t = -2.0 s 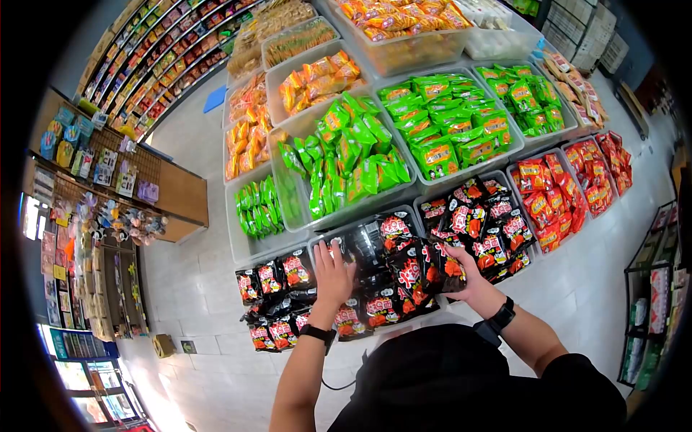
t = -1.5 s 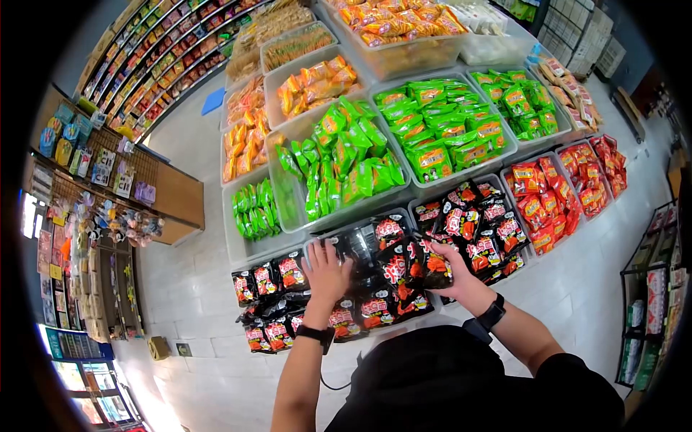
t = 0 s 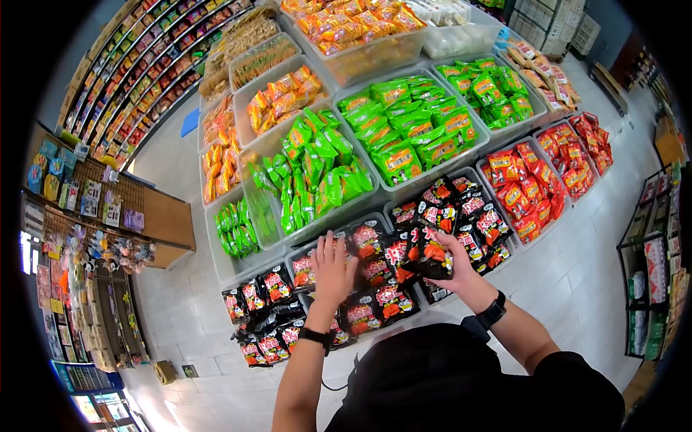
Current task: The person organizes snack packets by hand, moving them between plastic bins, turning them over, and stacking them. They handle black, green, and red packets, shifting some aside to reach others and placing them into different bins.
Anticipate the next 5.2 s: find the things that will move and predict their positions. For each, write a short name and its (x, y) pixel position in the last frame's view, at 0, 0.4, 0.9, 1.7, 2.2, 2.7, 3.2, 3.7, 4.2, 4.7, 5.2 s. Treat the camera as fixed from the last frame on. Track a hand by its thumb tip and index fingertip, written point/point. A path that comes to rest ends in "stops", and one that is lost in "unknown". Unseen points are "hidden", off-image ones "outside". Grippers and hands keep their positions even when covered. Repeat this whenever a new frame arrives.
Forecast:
bunch of black snack packets: (419, 253) (410, 268) (423, 268) (399, 279) (338, 296) (312, 299) (317, 299) stops
black snack packet: hidden (363, 267) (376, 264) (350, 281) stops
left hand: (355, 259)/(342, 237) (364, 265)/(356, 255) (376, 265)/(357, 249) (345, 279)/(329, 276) (305, 289)/(304, 281) (292, 292)/(286, 281) (328, 294)/(314, 276) (350, 327)/(317, 304) (331, 333)/(300, 312) (344, 352)/(338, 342) (339, 327)/(335, 327)
right hand: (439, 233)/(418, 234) (415, 252)/(396, 255) (429, 252)/(411, 254) (399, 261)/(395, 262) (344, 298)/(346, 281) (313, 306)/(325, 287) (341, 305)/(335, 275) (361, 272)/(360, 244) (378, 268)/(375, 244) (437, 302)/(432, 298) (457, 309)/(456, 305)

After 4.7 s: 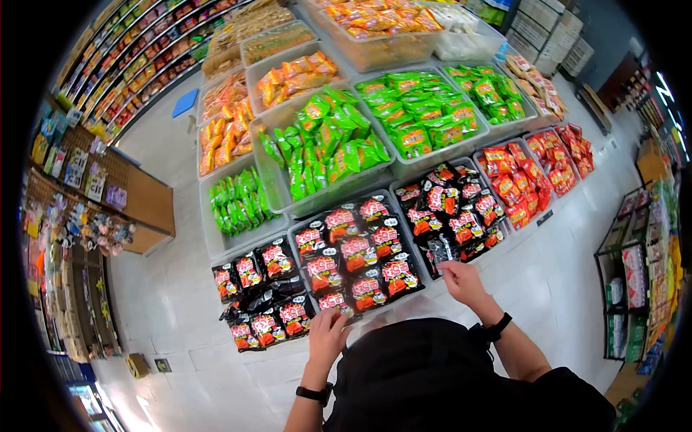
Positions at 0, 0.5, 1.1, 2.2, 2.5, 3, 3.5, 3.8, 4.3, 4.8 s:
bunch of black snack packets: hidden hidden (491, 207) (498, 199) (485, 194) (496, 185) (491, 192) stops
black snack packet: (441, 252) (441, 252) (441, 252) (441, 252) (441, 252) (441, 252) (441, 254) (420, 256) (430, 256) (430, 232)
left hand: (350, 328)/(345, 316) (351, 296)/(348, 295) (471, 224)/(445, 222) (447, 203)/(422, 190) (465, 193)/(461, 193) (438, 213)/(419, 202) (452, 229)/(434, 221) (440, 248)/(422, 250) (447, 269)/(450, 255) (443, 229)/(434, 223)
right hand: (446, 272)/(441, 268) (465, 279)/(463, 276) (499, 209)/(503, 190) (508, 199)/(496, 182) (509, 195)/(488, 184) (513, 181)/(494, 176) (515, 177)/(495, 180) (516, 176)/(497, 179) stops

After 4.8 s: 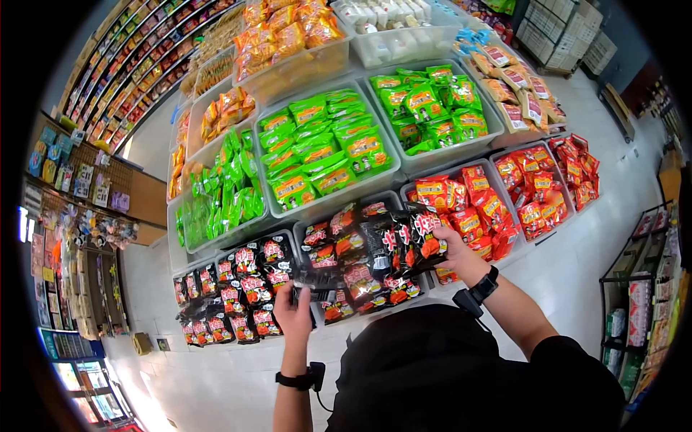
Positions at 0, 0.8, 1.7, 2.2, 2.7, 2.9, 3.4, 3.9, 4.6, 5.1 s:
bunch of black snack packets: (404, 241) (464, 203) stops
black snack packet: (318, 281) (360, 294) (436, 241) (433, 235) hidden hidden hidden hidden hidden hidden
black snack packet: hidden hidden hidden (355, 211) (355, 252) (308, 288) (336, 295) (348, 298) (326, 302) (329, 296)
left hand: (305, 290)/(297, 282) (344, 281)/(348, 282) (364, 238)/(342, 210) (359, 228)/(363, 205) (355, 267)/(346, 244) (311, 284)/(294, 278) (331, 286)/(318, 274) (355, 316)/(342, 286) (326, 323)/(309, 312) (355, 307)/(337, 284)
right hand: (432, 230)/(407, 226) (467, 200)/(484, 176) (448, 240)/(466, 210) (424, 266)/(420, 243) (396, 252)/(393, 233) (402, 240)/(406, 225) (394, 244)/(398, 231) (394, 253)/(397, 237) (396, 245)/(398, 236) (398, 245)/(399, 236)

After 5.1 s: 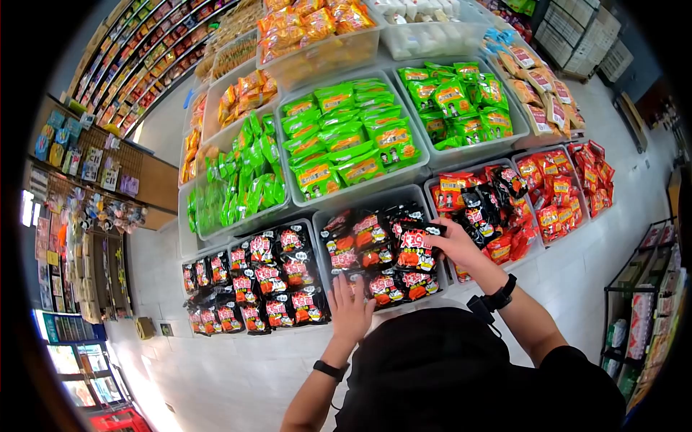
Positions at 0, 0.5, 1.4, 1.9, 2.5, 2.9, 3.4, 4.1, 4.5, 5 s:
stack of black snack packets: (416, 247) (418, 240) (417, 239) (411, 277) (428, 259) (405, 250) (395, 255) (408, 257) (428, 258) (400, 210)
black snack packet: hidden (341, 230) (338, 236) (365, 243) (351, 222) (332, 228) stops
left hand: (373, 302)/(356, 278) (335, 233)/(331, 222) (321, 253)/(324, 251) (364, 269)/(375, 241) (348, 224)/(329, 213) (324, 230)/(312, 221) (343, 242)/(343, 233) (360, 223)/(347, 211) (364, 226)/(362, 210) (377, 226)/(380, 218)
right hand: (423, 240)/(424, 231) (430, 241)/(425, 228) (432, 236)/(425, 227) (409, 268)/(395, 255) (434, 250)/(425, 241) (406, 242)/(399, 233) (394, 253)/(390, 240) (407, 253)/(407, 235) (429, 253)/(430, 241) (400, 203)/(401, 190)

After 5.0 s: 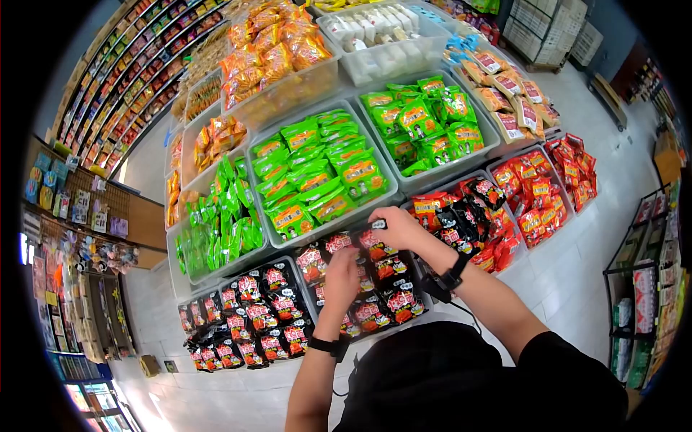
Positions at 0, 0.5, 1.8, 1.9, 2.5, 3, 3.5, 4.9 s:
black snack packet: hidden hidden (349, 262) (337, 277) (325, 296) stops
few black snack packets: hidden hidden hidden hidden hidden (454, 247) (459, 242) (336, 295)
left hand: (354, 258)/(356, 250) (377, 264)/(377, 245) (371, 279)/(364, 262) (346, 281)/(343, 271) (329, 298)/(314, 300) (346, 302)/(318, 286) (459, 253)/(436, 223) (323, 306)/(314, 294)
right hand: (373, 234)/(374, 221) (380, 249)/(382, 236) (366, 296)/(360, 274) (365, 296)/(361, 281) (413, 259)/(411, 257) (472, 236)/(487, 218) (474, 224)/(482, 200) (361, 306)/(359, 280)

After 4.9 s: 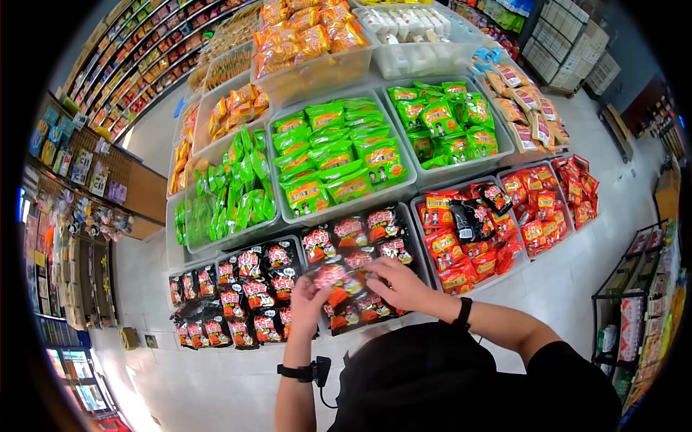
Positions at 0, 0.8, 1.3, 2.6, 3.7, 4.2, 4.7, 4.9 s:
bunch of black snack packets: (474, 216) (474, 216) (474, 216) (474, 216) (477, 204) (469, 220) (321, 297) (321, 311)
few black snack packets: (344, 276) (394, 259) (400, 257) stops
left hand: (328, 288)/(320, 274) (369, 280)/(360, 254) (407, 263)/(397, 237) (415, 261)/(401, 232) (495, 218)/(461, 194) (480, 232)/(448, 176) (335, 309)/(290, 264) (330, 322)/(286, 279)
right hand: (368, 290)/(369, 264) (405, 264)/(414, 264) (391, 243)/(392, 223) (383, 216)/(391, 207) (485, 207)/(500, 190) (502, 196)/(504, 183) (427, 306)/(421, 279) (405, 313)/(414, 284)

